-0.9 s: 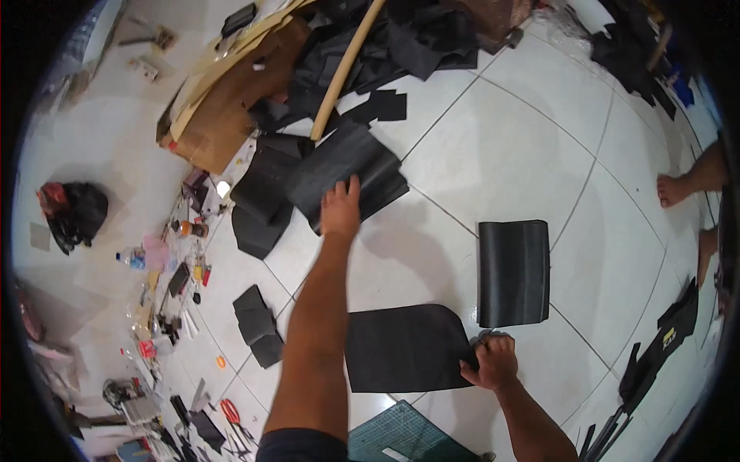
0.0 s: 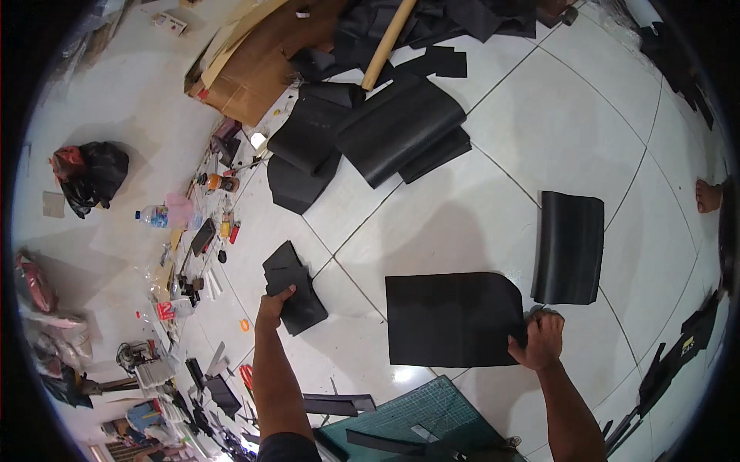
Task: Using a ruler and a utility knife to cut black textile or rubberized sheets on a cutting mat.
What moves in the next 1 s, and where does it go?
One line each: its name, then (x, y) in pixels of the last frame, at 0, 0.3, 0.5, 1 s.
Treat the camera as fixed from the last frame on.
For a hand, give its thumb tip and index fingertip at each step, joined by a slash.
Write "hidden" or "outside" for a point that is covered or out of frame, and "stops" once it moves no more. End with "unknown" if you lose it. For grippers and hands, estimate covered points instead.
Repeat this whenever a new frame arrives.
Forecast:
small stack of black cut pieces: (295, 289) (292, 290) (308, 278) (343, 234)
left hand: (294, 289)/(290, 291) (291, 287)/(278, 289) (305, 273)/(290, 280) (325, 219)/(310, 255)

